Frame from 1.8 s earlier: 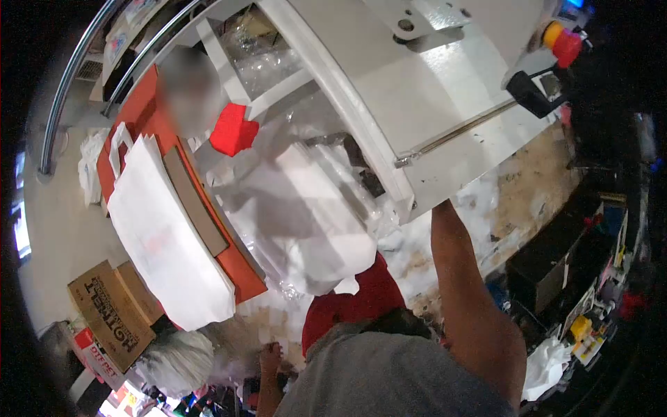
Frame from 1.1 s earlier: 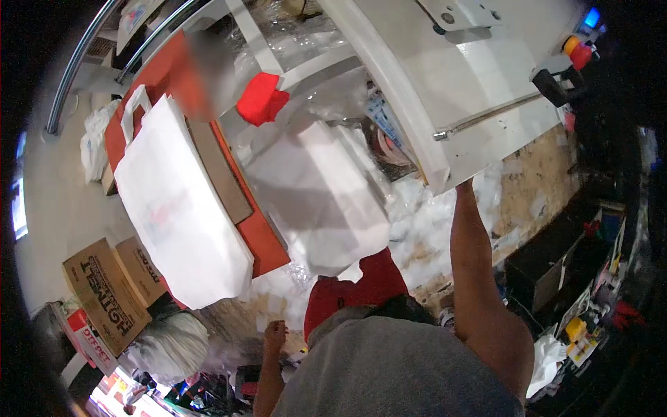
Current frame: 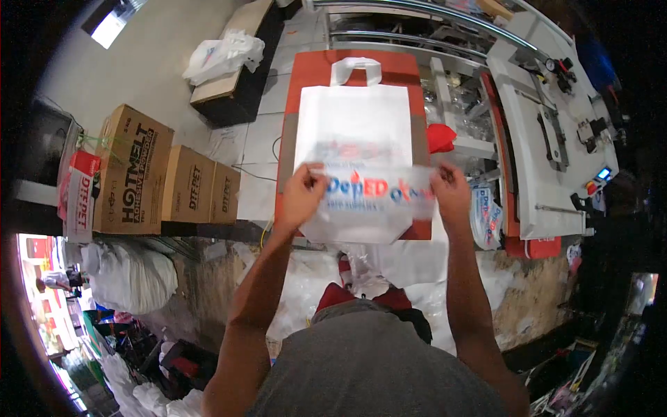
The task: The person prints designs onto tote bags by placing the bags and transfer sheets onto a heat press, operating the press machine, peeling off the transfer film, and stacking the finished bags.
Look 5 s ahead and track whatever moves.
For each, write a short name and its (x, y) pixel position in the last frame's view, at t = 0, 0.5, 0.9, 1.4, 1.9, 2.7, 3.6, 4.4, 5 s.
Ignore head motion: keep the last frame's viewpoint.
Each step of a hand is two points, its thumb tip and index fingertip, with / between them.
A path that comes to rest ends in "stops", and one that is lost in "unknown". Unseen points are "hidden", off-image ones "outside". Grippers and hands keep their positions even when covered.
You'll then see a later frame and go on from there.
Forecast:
grey sliding heat press head: (547, 141) (547, 141) (547, 141) (547, 141) (547, 141) (544, 136) (384, 126) (345, 123) (345, 123)
DepED logo transfer film: (373, 192) (351, 150) (350, 149) (352, 150) (354, 151) (354, 151) hidden hidden hidden
left hand: (329, 178)/(326, 169) (308, 143)/(301, 129) (316, 177)/(310, 156) (314, 176)/(310, 155) (269, 191)/(261, 176) (277, 291)/(276, 292) (327, 310)/(325, 310) (370, 347)/(369, 348) (516, 243)/(517, 238)
right hand: (436, 174)/(440, 164) (375, 183)/(385, 160) (374, 184)/(385, 161) (375, 184)/(386, 162) (451, 194)/(461, 181) (564, 181)/(566, 194) (412, 193)/(406, 184) (499, 273)/(497, 267) (569, 197)/(568, 192)

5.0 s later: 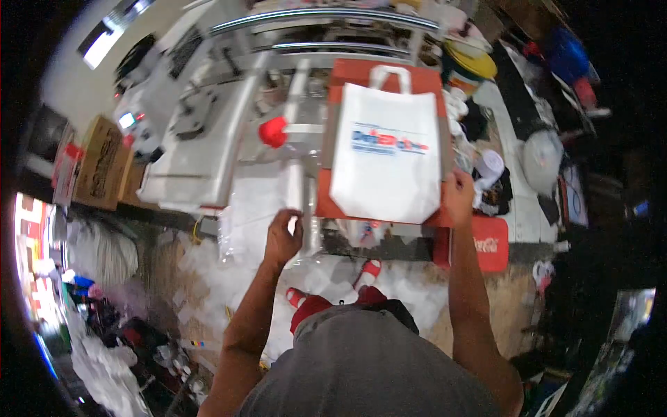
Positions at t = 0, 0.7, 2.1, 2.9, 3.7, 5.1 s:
white tote bag: hidden hidden (272, 223) (269, 214) (274, 274) (386, 153)
left hand: (299, 220)/(300, 214) (419, 143)/(416, 139) (250, 301)/(248, 300) (241, 250)/(231, 248) (231, 299)/(228, 277) (342, 180)/(338, 159)
right hand: (447, 175)/(452, 170) (440, 165)/(458, 154) (288, 245)/(304, 240) (341, 276)/(351, 274) (301, 267)/(313, 247) (437, 178)/(443, 164)

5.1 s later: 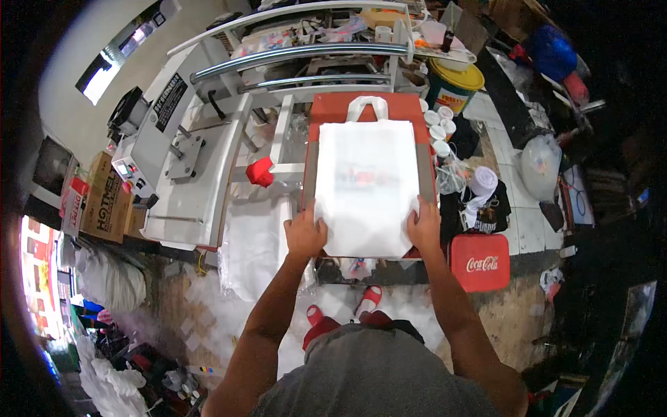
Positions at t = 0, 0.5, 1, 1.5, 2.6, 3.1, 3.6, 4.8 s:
DepED logo transfer film: hidden hidden hidden hidden hidden (378, 278) (367, 176) (367, 178)
left hand: (319, 220)/(314, 200) (319, 214)/(314, 204) (318, 212)/(314, 204) (273, 305)/(271, 300) (278, 336)/(277, 328) (334, 257)/(334, 254) (331, 169)/(325, 164) (337, 195)/(336, 177)
right hand: (415, 210)/(420, 195) (412, 218)/(423, 207) (410, 217)/(420, 204) (413, 267)/(416, 268) (380, 257)/(385, 252) (391, 261)/(386, 248) (403, 180)/(411, 163) (390, 199)/(396, 181)

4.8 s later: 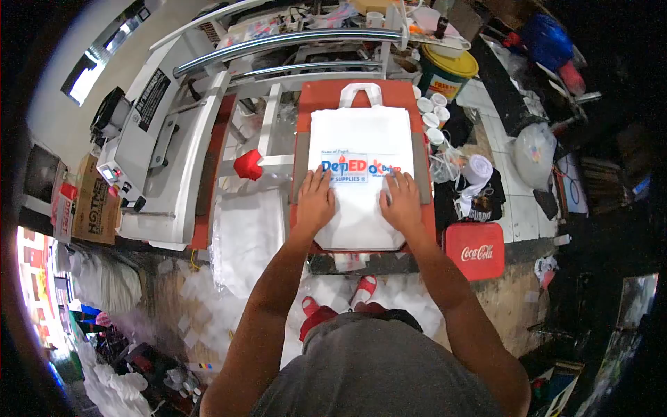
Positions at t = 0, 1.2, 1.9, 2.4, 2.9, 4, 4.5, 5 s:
grey sliding heat press head: (158, 151) (179, 153) (290, 149) (342, 147) (377, 148) (382, 144) stops
DepED logo transfer film: (360, 169) (377, 162) (377, 162) hidden hidden hidden hidden hidden
left hand: (329, 189)/(327, 169) (157, 206)/(152, 204) (304, 212)/(292, 203) (313, 248)/(317, 233) (227, 291)/(228, 288) (179, 198)/(175, 190) (170, 190)/(166, 184) (175, 190)/(173, 186)
right hand: (384, 192)/(390, 173) (405, 216)/(412, 200) (415, 207)/(421, 194) (334, 219)/(337, 200) (342, 203)/(356, 196) (196, 195)/(207, 182) (201, 191)/(219, 176) (199, 191)/(216, 175)

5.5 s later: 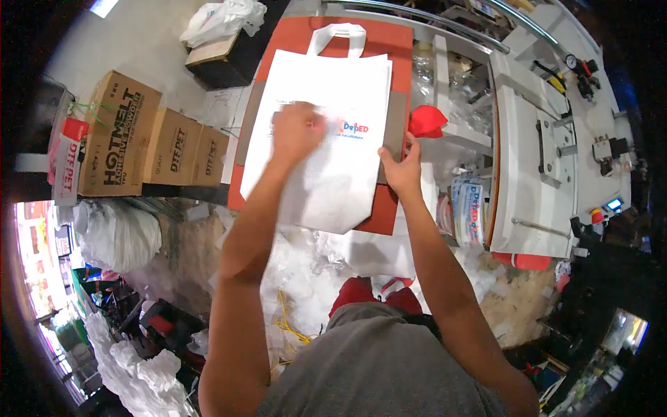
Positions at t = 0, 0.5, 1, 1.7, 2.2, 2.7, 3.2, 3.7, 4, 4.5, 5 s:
white tote bag: (391, 245) (391, 245) (398, 243) (384, 253) (388, 243) (385, 244) (378, 249) (384, 250) (381, 248) (358, 298) (349, 390)
left hand: (317, 119)/(312, 114) (258, 270)/(254, 273) (344, 278)/(342, 276) (331, 324)/(328, 320) (332, 324)/(329, 320) (281, 283)/(280, 279) (259, 147)/(262, 137) (259, 144)/(265, 131) (219, 174)/(217, 164) (312, 289)/(311, 271) (334, 316)/(337, 299)
right hand: (382, 148)/(411, 133) (422, 222)/(439, 215) (414, 243)/(429, 242) (421, 244)/(426, 243) (424, 240)/(430, 239) (430, 240)/(434, 241) (431, 251)/(432, 252) (418, 249)/(430, 250) (419, 248)/(428, 249) (423, 285)/(426, 273) (414, 357)/(424, 340)

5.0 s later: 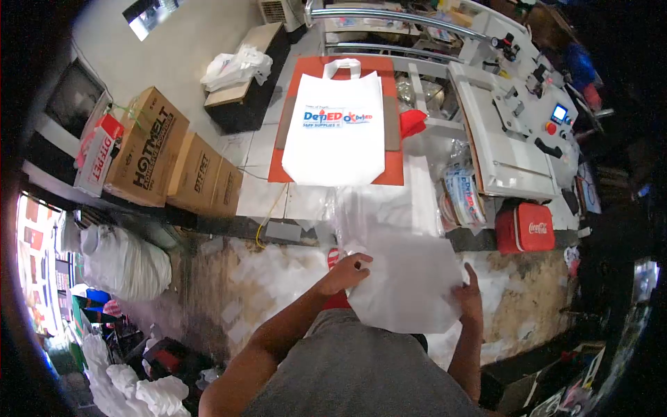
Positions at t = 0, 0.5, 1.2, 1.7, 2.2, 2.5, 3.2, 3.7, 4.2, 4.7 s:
white tote bag: (404, 276) (377, 37) (332, 122) (331, 121) (333, 122) (332, 119) (337, 117) stops
left hand: (367, 267)/(367, 253) outside (291, 130)/(290, 115) (286, 143)/(280, 134) (291, 147)/(283, 139) (296, 131)/(290, 121) (349, 83)/(352, 68) (296, 134)/(292, 118) (297, 146)/(288, 136) (301, 143)/(292, 136)
right hand: (453, 285)/(456, 270) (540, 46)/(548, 17) (374, 140)/(376, 128) (384, 149)/(394, 142) (373, 152)/(385, 151) (372, 149)/(383, 140) (371, 150)/(382, 136) (370, 150)/(386, 137) (371, 148)/(391, 143) (373, 148)/(393, 142)

